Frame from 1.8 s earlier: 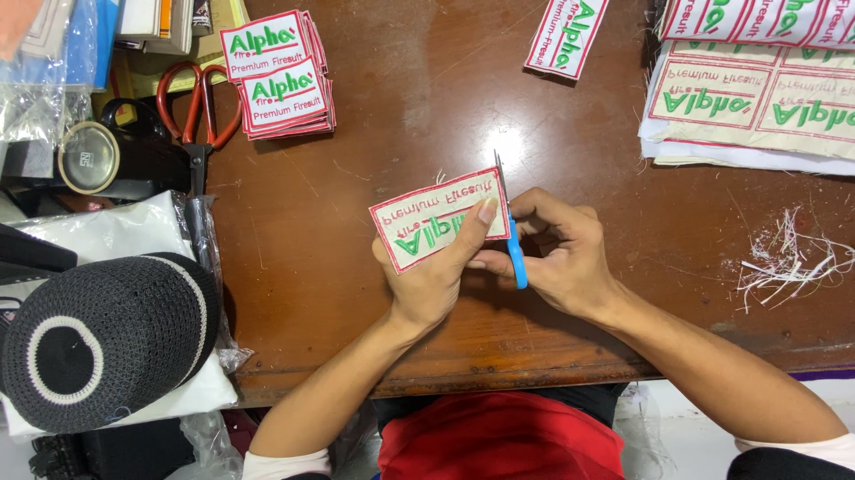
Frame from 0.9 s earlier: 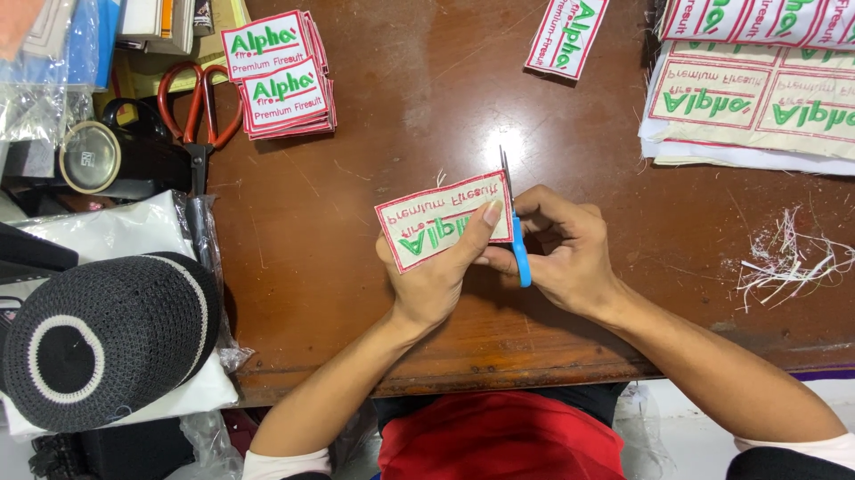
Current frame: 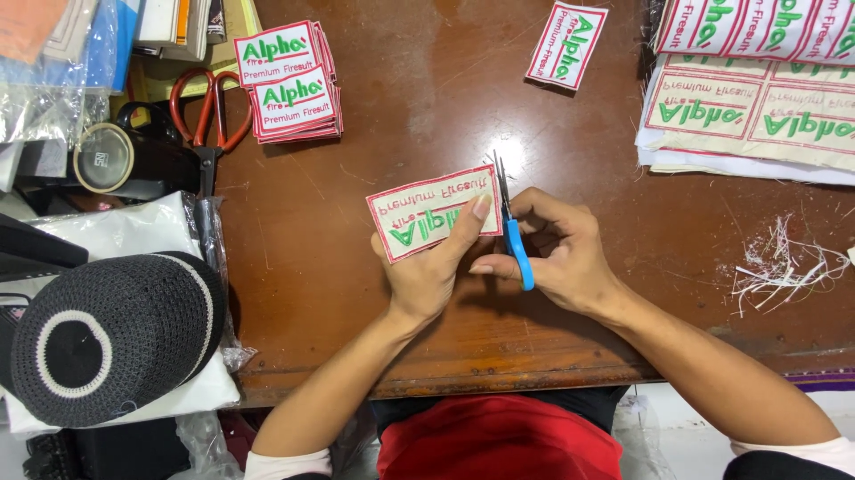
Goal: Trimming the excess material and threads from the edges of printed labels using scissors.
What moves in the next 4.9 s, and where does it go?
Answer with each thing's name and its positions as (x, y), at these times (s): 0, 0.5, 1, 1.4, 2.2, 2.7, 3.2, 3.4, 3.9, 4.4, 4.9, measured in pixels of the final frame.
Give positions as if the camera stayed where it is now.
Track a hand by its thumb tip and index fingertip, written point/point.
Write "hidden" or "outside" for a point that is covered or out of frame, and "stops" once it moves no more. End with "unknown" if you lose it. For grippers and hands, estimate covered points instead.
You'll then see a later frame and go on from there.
embroidered Alpha label with red border: (437, 212) (447, 216) (449, 217) (451, 219) (400, 192) (406, 191) (408, 195) stops
small blue-handled scissors: (512, 227) (515, 226) (516, 226) (517, 220) (497, 245) (495, 247) (494, 242) stops
left hand: (496, 211)/(479, 193) (505, 207)/(492, 194) (504, 206)/(492, 198) (505, 208)/(492, 201) (458, 187)/(427, 164) (467, 184)/(441, 167) stops
right hand: (475, 261)/(496, 231) (477, 264)/(493, 231) (481, 261)/(494, 226) (483, 248)/(499, 223) (473, 284)/(483, 249) (464, 289)/(477, 254) (466, 284)/(479, 250) (465, 284)/(476, 253) (466, 278)/(480, 251) (462, 286)/(476, 255) (463, 275)/(480, 250)

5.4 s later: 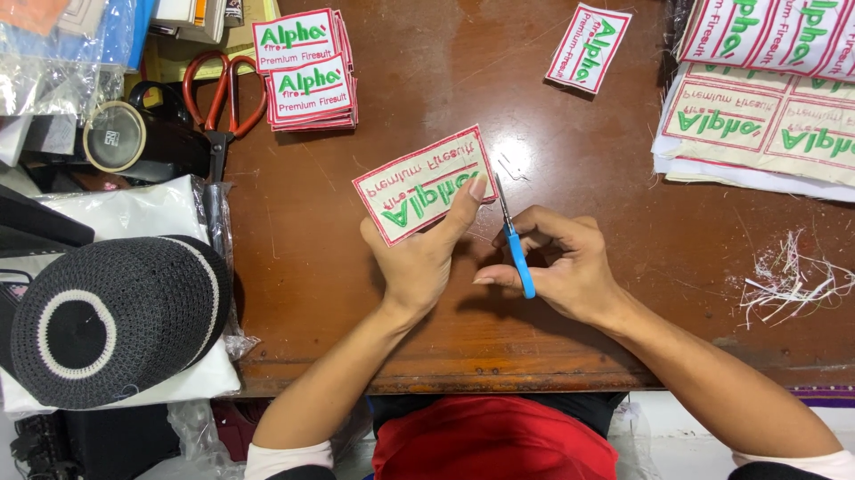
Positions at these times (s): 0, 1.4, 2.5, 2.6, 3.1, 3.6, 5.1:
embroidered Alpha label with red border: (426, 184) (429, 189) (435, 191) (435, 192) (442, 194) (444, 194) (445, 203)
left hand: (492, 189)/(462, 164) (494, 188)/(460, 161) (497, 194)/(466, 171) (497, 193)/(466, 170) (502, 199)/(473, 173) (502, 198)/(473, 173) (503, 203)/(481, 187)

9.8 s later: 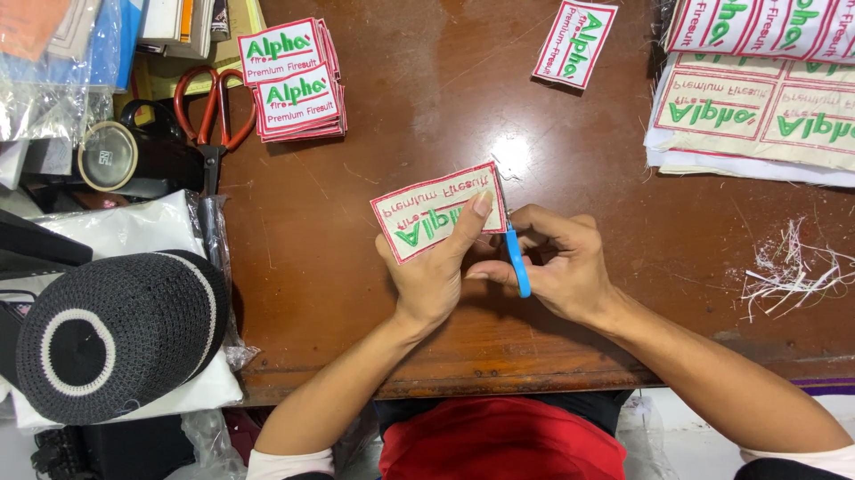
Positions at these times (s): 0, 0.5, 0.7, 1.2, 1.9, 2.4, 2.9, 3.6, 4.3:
embroidered Alpha label with red border: (441, 212) (441, 212) (444, 213) (445, 213) (445, 213) (441, 213) (414, 193) (417, 189) (407, 188)
left hand: (498, 214)/(473, 192) (499, 211)/(474, 190) (502, 214)/(477, 192) (498, 213)/(474, 190) (501, 217)/(477, 193) (496, 210)/(477, 191) (470, 192)/(441, 169) (478, 193)/(445, 167) (474, 183)/(441, 161)
right hand: (470, 270)/(491, 250) (472, 262)/(494, 249) (470, 270)/(494, 252) (475, 261)/(497, 249) (473, 265)/(497, 247) (481, 252)/(500, 240) (473, 272)/(489, 249) (469, 282)/(485, 255) (465, 285)/(483, 259)

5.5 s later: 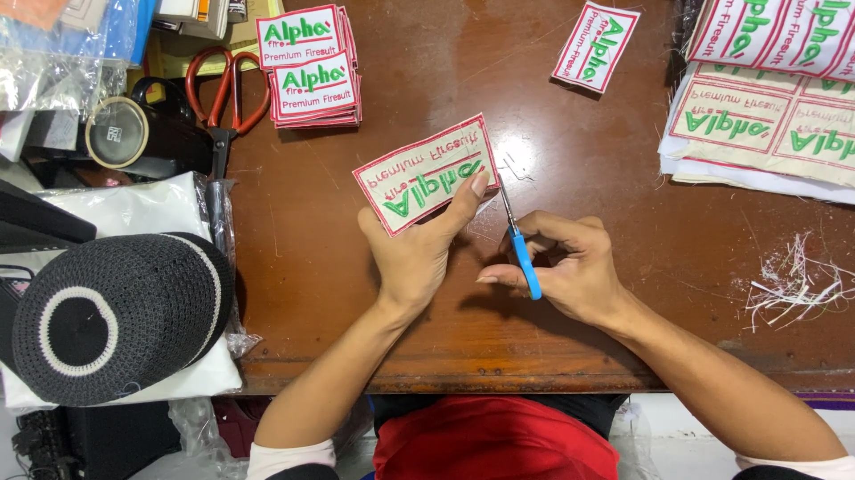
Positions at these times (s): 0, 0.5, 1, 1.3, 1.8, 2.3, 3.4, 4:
embroidered Alpha label with red border: (427, 175) (430, 178) (435, 179) (429, 177) (429, 176) (426, 175) (446, 180) (462, 183)
small blue-handled scissors: (518, 240) (518, 238) (520, 238) (518, 240) (520, 234) (519, 238) (599, 160) (588, 161)
left hand: (487, 190)/(450, 152) (487, 191)/(446, 152) (494, 189)/(457, 154) (489, 187)/(450, 152) (487, 189)/(450, 153) (488, 183)/(454, 154) (476, 177)/(474, 159) (461, 180)/(470, 156)
right hand: (483, 276)/(501, 251) (484, 268)/(506, 253) (484, 269)/(506, 253) (483, 276)/(504, 253) (483, 268)/(502, 250) (483, 270)/(502, 248) (589, 195)/(640, 205) (554, 205)/(601, 210)

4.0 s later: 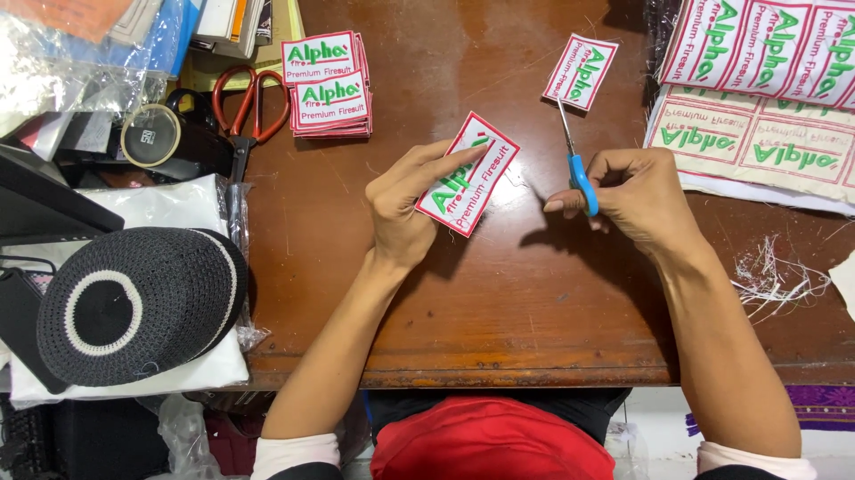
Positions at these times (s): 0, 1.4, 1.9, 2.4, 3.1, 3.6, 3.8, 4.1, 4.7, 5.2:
embroidered Alpha label with red border: (466, 173) (504, 184) (470, 144) (456, 130) (483, 165) (467, 191) (471, 194) (465, 191) (484, 206) (484, 208)
small blue-handled scissors: (576, 161) (515, 208) (561, 147) (528, 187) (567, 164) (582, 152) (566, 162) (585, 144) (568, 162) (561, 167)
left hand: (466, 171)/(474, 150) (509, 179)/(519, 187) (462, 159)/(457, 106) (440, 153)/(424, 89) (504, 177)/(485, 162) (494, 197)/(483, 159) (498, 202)/(487, 164) (492, 198)/(482, 159) (507, 216)/(505, 179) (512, 215)/(508, 189)
right hand: (546, 201)/(588, 205) (514, 226)/(532, 221) (538, 187)/(543, 145) (513, 235)/(521, 199) (524, 188)/(557, 152) (539, 178)/(575, 142) (523, 193)/(555, 159) (544, 170)/(577, 145) (523, 190)/(562, 157) (523, 198)/(563, 169)

